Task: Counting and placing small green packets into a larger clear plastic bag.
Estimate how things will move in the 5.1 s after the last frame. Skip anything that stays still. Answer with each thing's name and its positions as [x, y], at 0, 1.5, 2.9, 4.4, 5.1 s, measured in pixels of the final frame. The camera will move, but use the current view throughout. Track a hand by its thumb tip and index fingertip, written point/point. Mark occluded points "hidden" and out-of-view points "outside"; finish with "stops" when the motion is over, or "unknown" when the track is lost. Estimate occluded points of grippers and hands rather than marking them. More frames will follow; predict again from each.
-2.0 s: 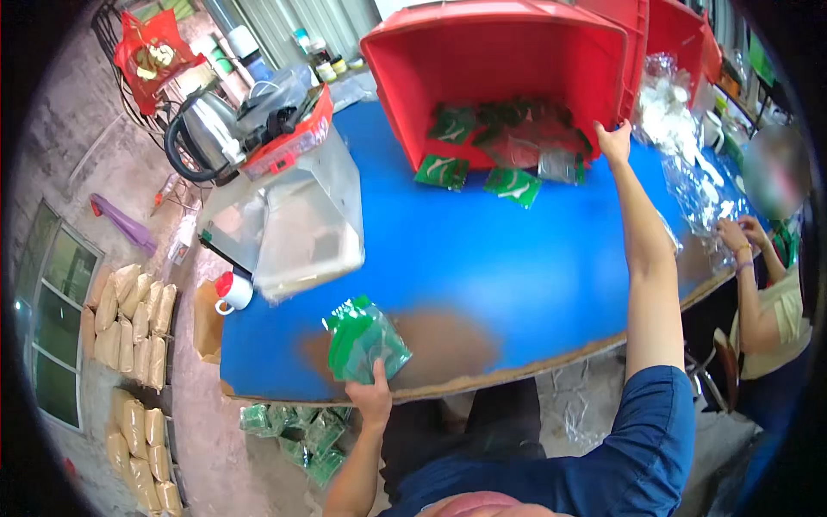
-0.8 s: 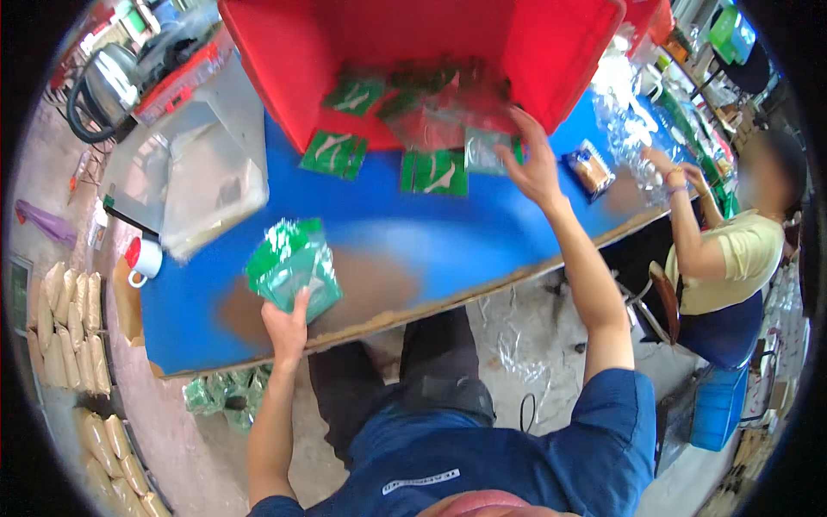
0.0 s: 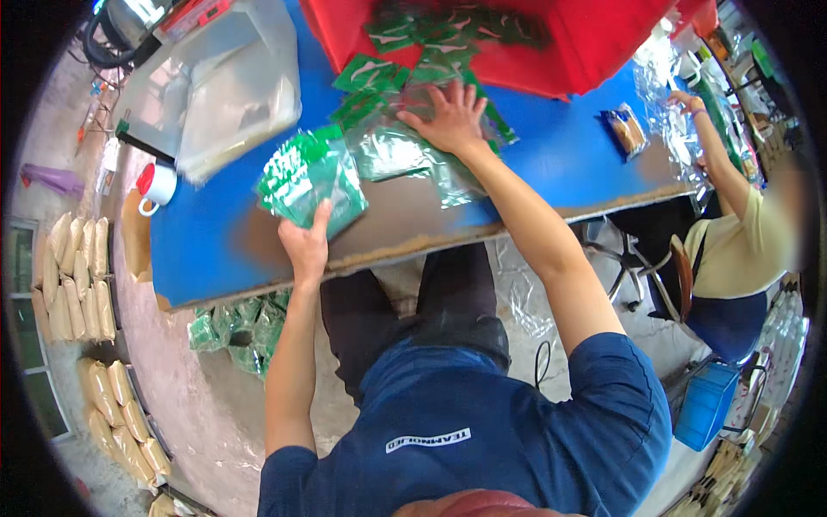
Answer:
stack of green packets: [311, 181] [372, 315] [302, 295] [326, 287] [321, 278]
loose pile of green packets: [420, 110] [376, 161] stops
left hand: [327, 200]/[319, 194] [344, 321]/[351, 301] [307, 316]/[317, 281] [338, 313]/[329, 281] [326, 309]/[323, 281]
right hand: [404, 118]/[431, 84] [352, 289]/[348, 281] [343, 233]/[344, 231] [322, 197]/[322, 161] [358, 263]/[355, 251]

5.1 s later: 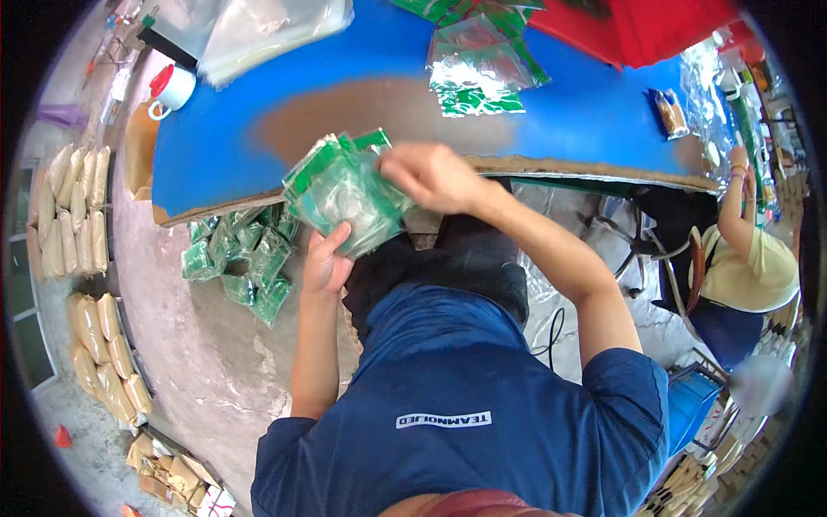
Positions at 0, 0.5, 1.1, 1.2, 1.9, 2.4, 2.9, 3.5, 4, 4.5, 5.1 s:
stack of green packets: [344, 194] [355, 193] [373, 201] [372, 197] [330, 201] [339, 200] [351, 201] [365, 226] [334, 199] [323, 190] [351, 203]
left hand: [346, 227]/[343, 199] [325, 216]/[344, 193] [349, 236]/[360, 203] [352, 235]/[362, 201] [328, 234]/[325, 203] [326, 235]/[331, 205] [341, 243]/[347, 202] [360, 264]/[355, 217] [343, 233]/[325, 195] [326, 229]/[319, 202] [311, 226]/[346, 195]
right hand: [391, 178]/[388, 166] [415, 147]/[393, 125] [379, 176]/[374, 160] [386, 165]/[381, 148] [384, 169]/[389, 125] [458, 174]/[460, 117] [384, 185]/[380, 196] [391, 239]/[378, 171] [424, 59]/[441, 51] [377, 94]/[406, 59] [393, 252]/[357, 232]

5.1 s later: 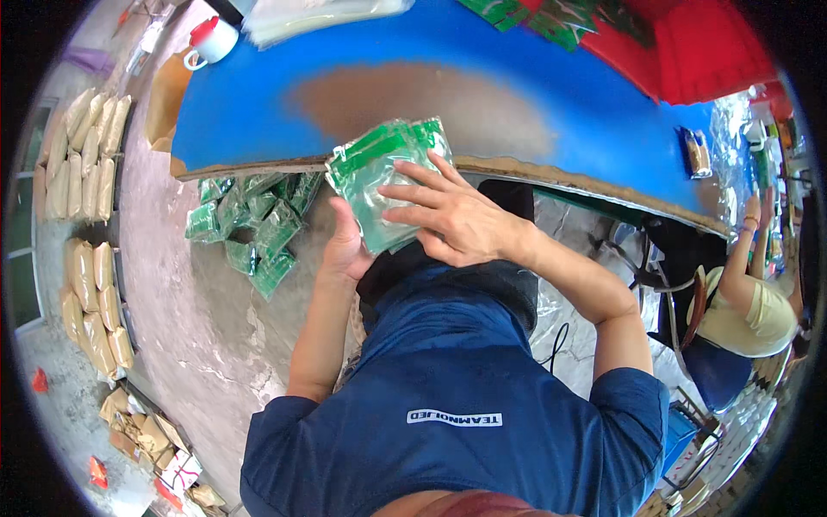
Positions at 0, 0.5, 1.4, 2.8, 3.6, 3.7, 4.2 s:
stack of green packets: [388, 181] [380, 175] [352, 94] [352, 93] [356, 89] [355, 89] [350, 96]
loose pile of green packets: [549, 18] outside [576, 10] [531, 9] [509, 16] [507, 16] [517, 12]
left hand: [343, 196]/[380, 173] [378, 225]/[370, 183] [381, 121]/[346, 101] [383, 122]/[345, 101] [389, 115]/[363, 99] stops
right hand: [423, 237]/[390, 211] [491, 18]/outside [644, 13]/[665, 23] outside outside outside outside

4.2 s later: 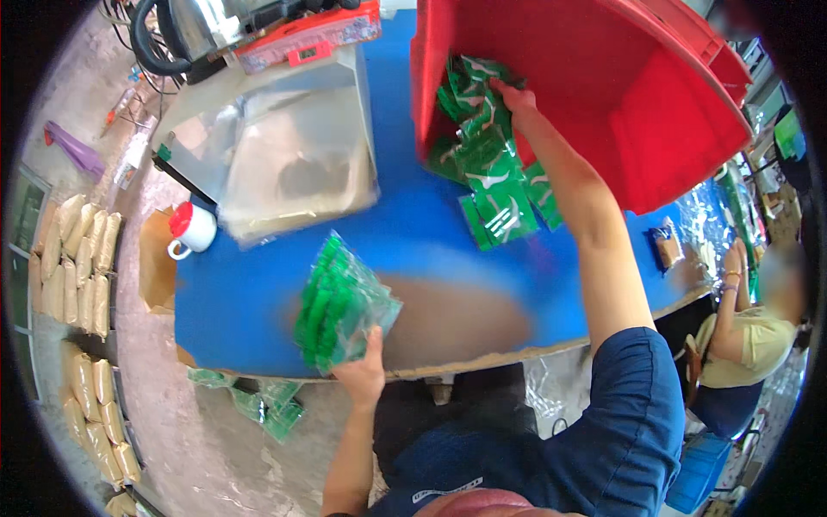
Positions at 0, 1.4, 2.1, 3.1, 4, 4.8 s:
stack of green packets: [344, 305] [357, 370] [380, 361] [399, 360] [391, 360] [386, 367]
loose pile of green packets: [488, 153] [498, 258] [529, 233] [535, 269] stops
left hand: [383, 324]/[355, 310] [356, 411]/[340, 369] [372, 397]/[372, 364] [395, 398]/[393, 362] [384, 398]/[387, 364] [369, 412]/[377, 375]
right hand: [504, 75]/[513, 83] [440, 270]/[466, 222] [433, 261]/[465, 212] [468, 357]/[462, 330] [462, 266]/[472, 231] [472, 271]/[486, 232]

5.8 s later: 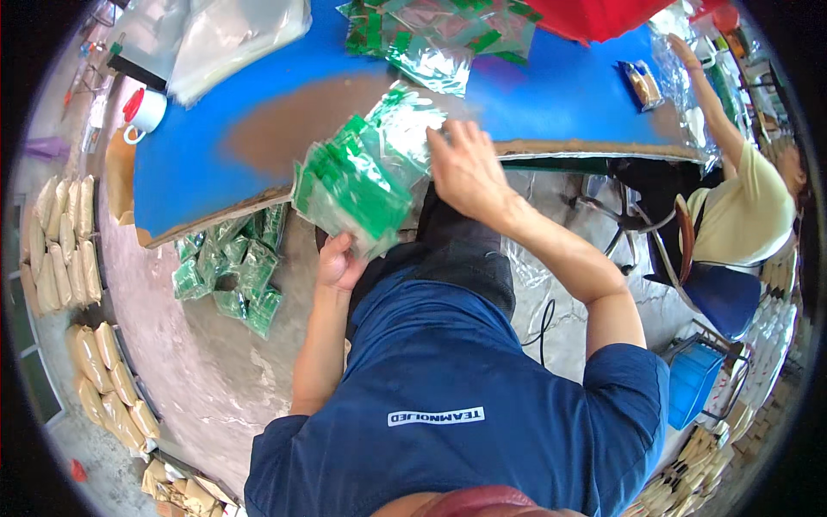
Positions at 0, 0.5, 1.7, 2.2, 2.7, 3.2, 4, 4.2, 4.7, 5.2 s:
stack of green packets: [353, 189] [321, 202] [338, 95] [351, 81] [358, 106] [326, 119] [371, 138] [382, 138] [452, 111] [435, 122]
left hand: [343, 239]/[356, 204] [302, 243]/[319, 212] [357, 138]/[313, 78] [360, 140]/[327, 89] [363, 150]/[309, 81] [362, 149]/[310, 95] [297, 112]/[312, 93] [323, 102]/[329, 90] [258, 34]/[248, 39] [232, 37]/[228, 49]
right hand: [437, 159]/[432, 134] [385, 145]/[384, 138] [352, 136]/[364, 67] [366, 104]/[379, 63] [372, 127]/[376, 79] [353, 148]/[303, 56] [352, 147]/[357, 103] [363, 141]/[363, 104] [482, 89]/[450, 86] [462, 96]/[435, 98]

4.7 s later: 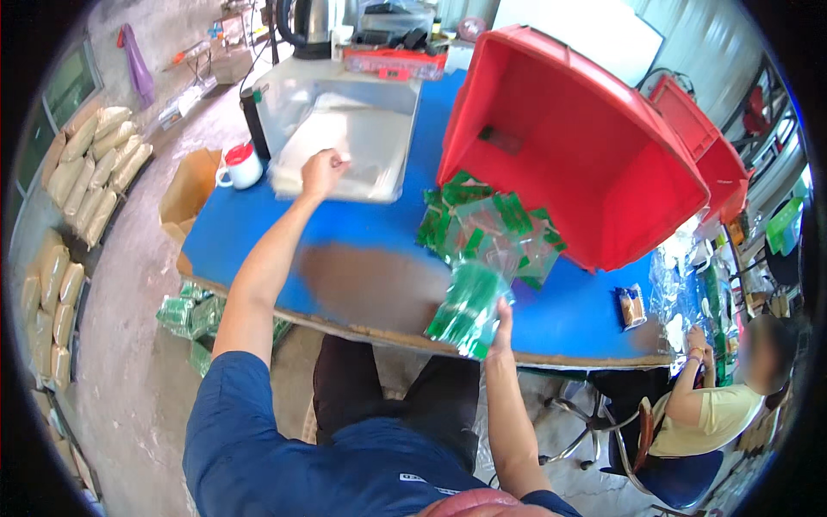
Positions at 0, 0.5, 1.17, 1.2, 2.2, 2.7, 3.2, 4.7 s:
stack of green packets: [469, 309] [453, 314] [454, 303] [453, 304] [402, 331] [390, 319] [411, 324] [354, 297]
large clear plastic bag: [342, 153] [334, 153] [325, 262] [326, 260] [413, 288] [402, 299] [436, 317] [397, 306]
left hand: [349, 170]/[340, 167] [328, 156]/[319, 162] [367, 272]/[360, 270] [366, 275]/[359, 272] [494, 307]/[508, 283] [474, 295]/[465, 291] [449, 345]/[440, 294] [333, 311]/[334, 293]
right hand: [497, 299]/[474, 287] [481, 301]/[460, 293] [477, 293]/[462, 283] [474, 293]/[461, 283] [410, 297]/[423, 261] [386, 297]/[398, 270] [407, 302]/[403, 288] [402, 273]/[369, 273]

